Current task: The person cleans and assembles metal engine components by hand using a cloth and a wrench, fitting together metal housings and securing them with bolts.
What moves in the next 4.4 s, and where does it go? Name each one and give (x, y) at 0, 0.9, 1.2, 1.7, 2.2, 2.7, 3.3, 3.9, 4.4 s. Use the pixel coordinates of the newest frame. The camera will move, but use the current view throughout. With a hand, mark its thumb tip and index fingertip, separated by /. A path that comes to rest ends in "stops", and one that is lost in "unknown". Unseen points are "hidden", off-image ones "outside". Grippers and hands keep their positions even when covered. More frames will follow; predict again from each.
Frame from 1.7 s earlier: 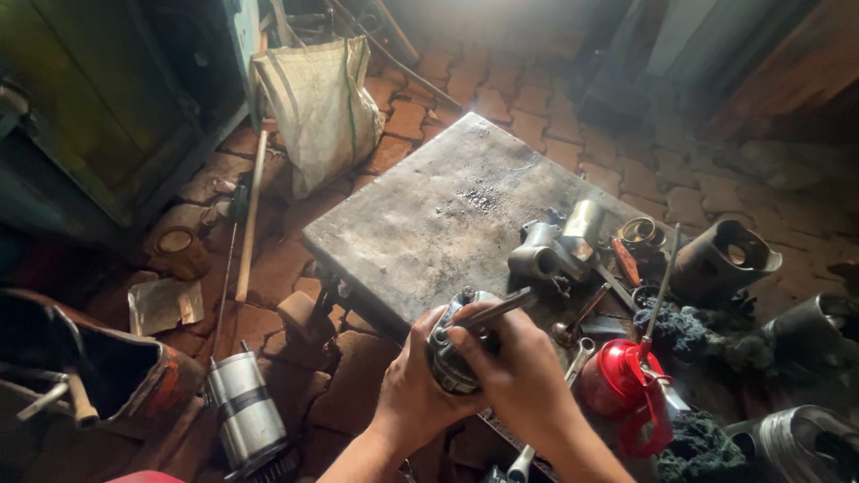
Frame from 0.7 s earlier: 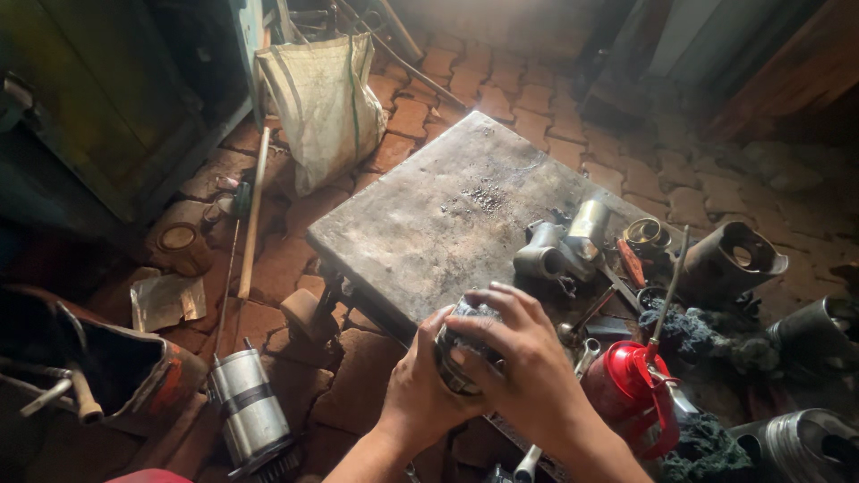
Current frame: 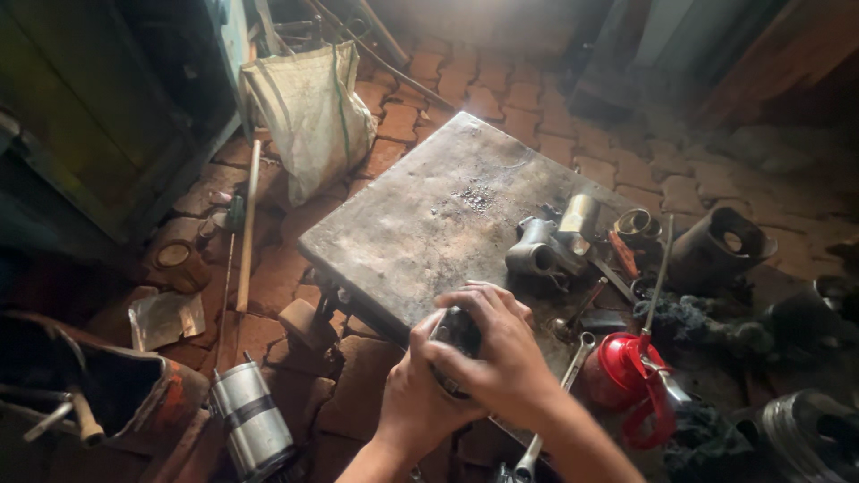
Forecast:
right hand: (431, 352)/(443, 310) (434, 339)/(453, 324) (434, 340)/(452, 312) (432, 354)/(430, 328) (437, 347)/(447, 332) (429, 357)/(434, 318) (429, 347)/(447, 329) (461, 300)/(461, 296) (452, 295)/(463, 291)

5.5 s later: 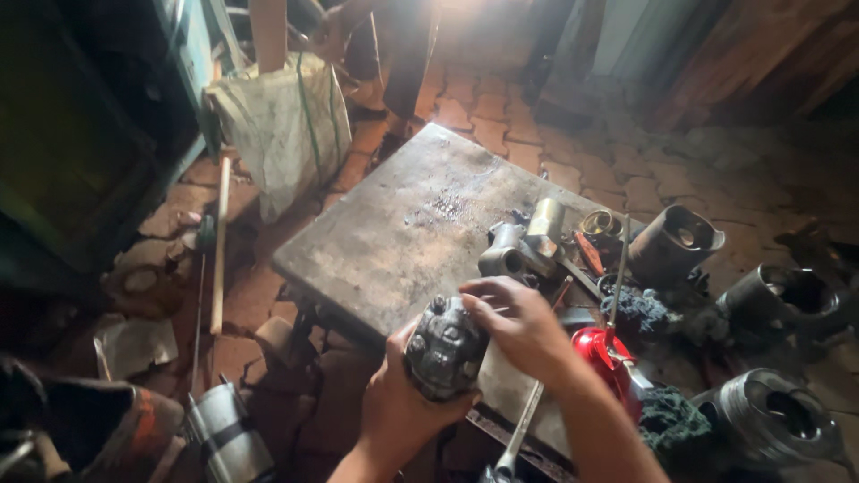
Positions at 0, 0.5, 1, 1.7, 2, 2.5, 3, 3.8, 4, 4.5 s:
gray metal pump housing with bolted cover: (444, 349) (455, 353) (459, 345) (453, 346) (459, 342) (456, 336) (454, 338) stops
left hand: (477, 396)/(416, 321) (488, 400)/(416, 316) (451, 347)/(428, 314) (421, 336)/(420, 338) (423, 336)/(421, 336) (424, 331)/(420, 330) (434, 329)/(425, 306) (442, 329)/(432, 299) (449, 331)/(432, 296) (449, 331)/(439, 296)
right hand: (464, 301)/(460, 289) (485, 325)/(489, 321) (491, 327)/(488, 308) (460, 380)/(474, 367) (469, 375)/(480, 365) (496, 330)/(492, 311) (486, 326)/(478, 312) (485, 332)/(481, 323) (484, 331)/(484, 318) (483, 328)/(487, 328)

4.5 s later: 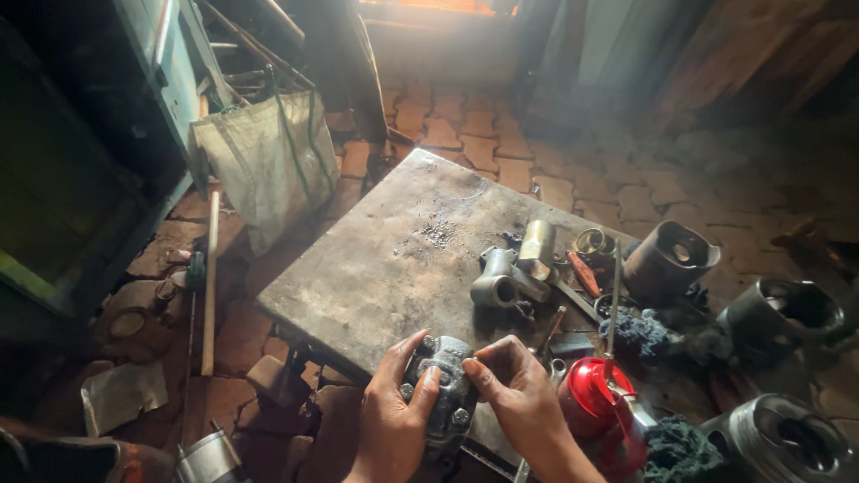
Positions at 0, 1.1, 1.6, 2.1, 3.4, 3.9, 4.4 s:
left hand: (433, 371)/(421, 333) (423, 368)/(407, 335) (420, 370)/(406, 336) (416, 376)/(391, 332) (417, 375)/(398, 332) (415, 376)/(391, 326) (415, 370)/(385, 319)
right hand: (471, 363)/(476, 361) (443, 431)/(467, 410) (452, 401)/(474, 393) (414, 345)/(423, 340) (412, 348)/(413, 335) (418, 347)/(423, 336) (419, 345)/(424, 339)

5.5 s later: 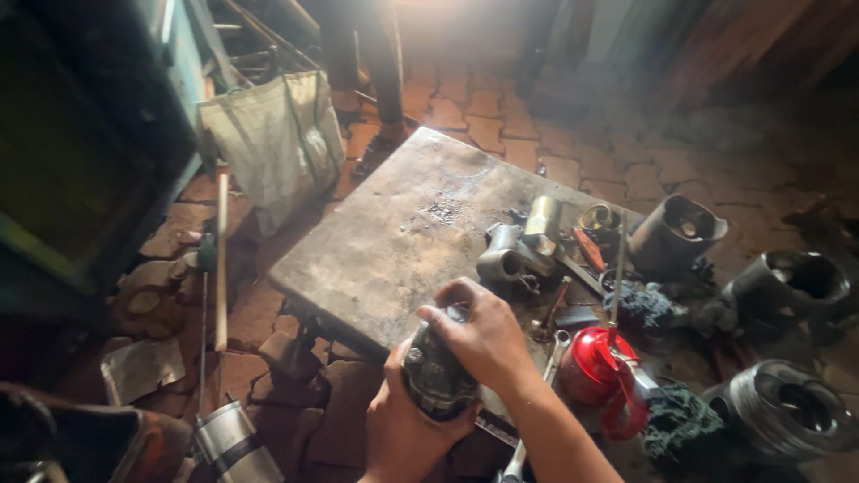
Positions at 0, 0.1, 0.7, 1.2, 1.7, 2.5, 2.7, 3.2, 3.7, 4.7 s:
long silver wrench: (541, 396) (541, 396) (541, 396) (541, 396) (541, 396) (541, 396) (541, 396) (541, 396) (547, 397) (524, 402)
left hand: (480, 404)/(406, 338) (479, 405)/(405, 339) (484, 412)/(410, 340) (466, 393)/(408, 337) (471, 392)/(412, 336) (483, 405)/(412, 338) (483, 402)/(414, 340) (483, 404)/(411, 338) (483, 397)/(414, 334) (485, 402)/(392, 325)
right hand: (424, 311)/(441, 301) (417, 334)/(419, 312) (419, 371)/(419, 353) (412, 374)/(414, 351) (410, 371)/(410, 352) (412, 370)/(414, 351) (411, 365)/(422, 355) (486, 380)/(497, 366) (520, 469)/(517, 452) (583, 468)/(583, 469)

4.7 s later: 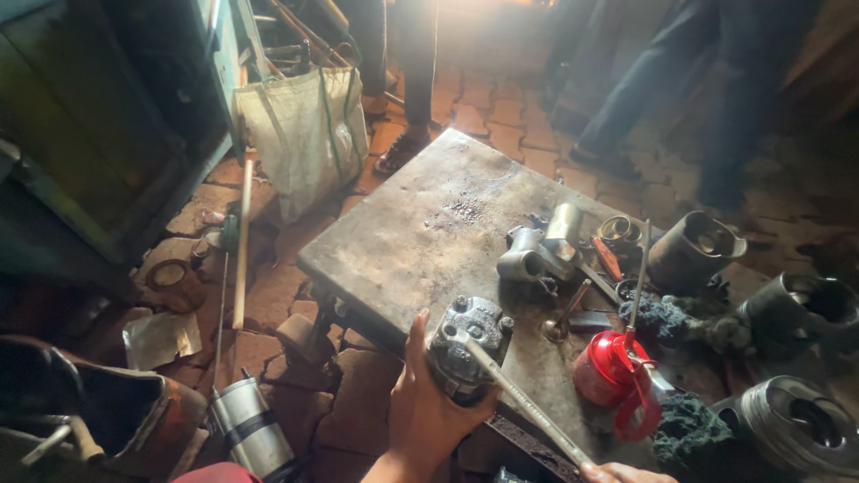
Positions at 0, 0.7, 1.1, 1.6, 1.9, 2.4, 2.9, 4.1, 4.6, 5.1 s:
gray metal pump housing with bolted cover: (467, 346) (470, 347) (471, 349) (470, 345) (466, 341) (471, 328) (467, 343) (466, 337) (470, 345) (465, 345)
long silver wrench: (526, 405) (531, 365) (532, 373) (528, 379) (472, 415) (304, 311) (502, 277) (358, 386) (457, 274) (523, 317)
left hand: (496, 393)/(412, 312) (498, 394)/(433, 326) (497, 392)/(428, 328) (495, 384)/(439, 326) (492, 381)/(418, 316) (488, 381)/(419, 320) (489, 377)/(425, 321) (489, 375)/(417, 319) (489, 386)/(418, 322) (485, 379)/(419, 316)
right hand: (581, 474)/(581, 475) (621, 429)/(608, 416) (629, 456)/(610, 434) (614, 448)/(604, 437) outside (292, 329)/(289, 322) (520, 233)/(526, 221) (259, 450)/(252, 428) (460, 218)/(461, 214) (575, 295)/(570, 297)

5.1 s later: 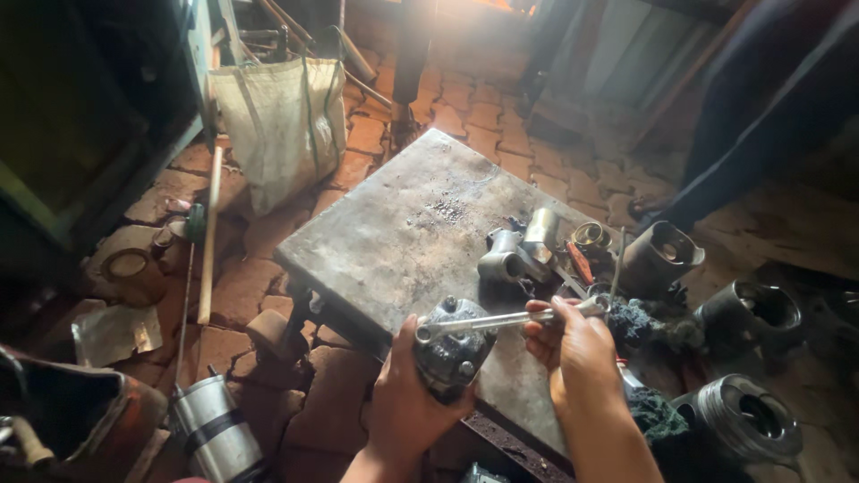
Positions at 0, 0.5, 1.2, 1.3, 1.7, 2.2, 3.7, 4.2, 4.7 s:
long silver wrench: (510, 319) (510, 317) (512, 328) (515, 343) (506, 403) (496, 403) (565, 372) (442, 413) (445, 318)
left hand: (471, 380)/(406, 315) (473, 384)/(404, 315) (472, 376)/(423, 321) (472, 374)/(422, 317) (472, 383)/(419, 313) (477, 381)/(408, 313) (473, 377)/(414, 314) (458, 370)/(412, 315) (472, 384)/(414, 321)
right hand: (561, 299)/(555, 301) (554, 303)/(551, 301) (618, 304)/(590, 319) (629, 336)/(599, 349) (609, 456)/(575, 455) (533, 429)/(511, 413) (576, 374)/(576, 406) (457, 438)/(437, 397) (416, 294)/(435, 295)

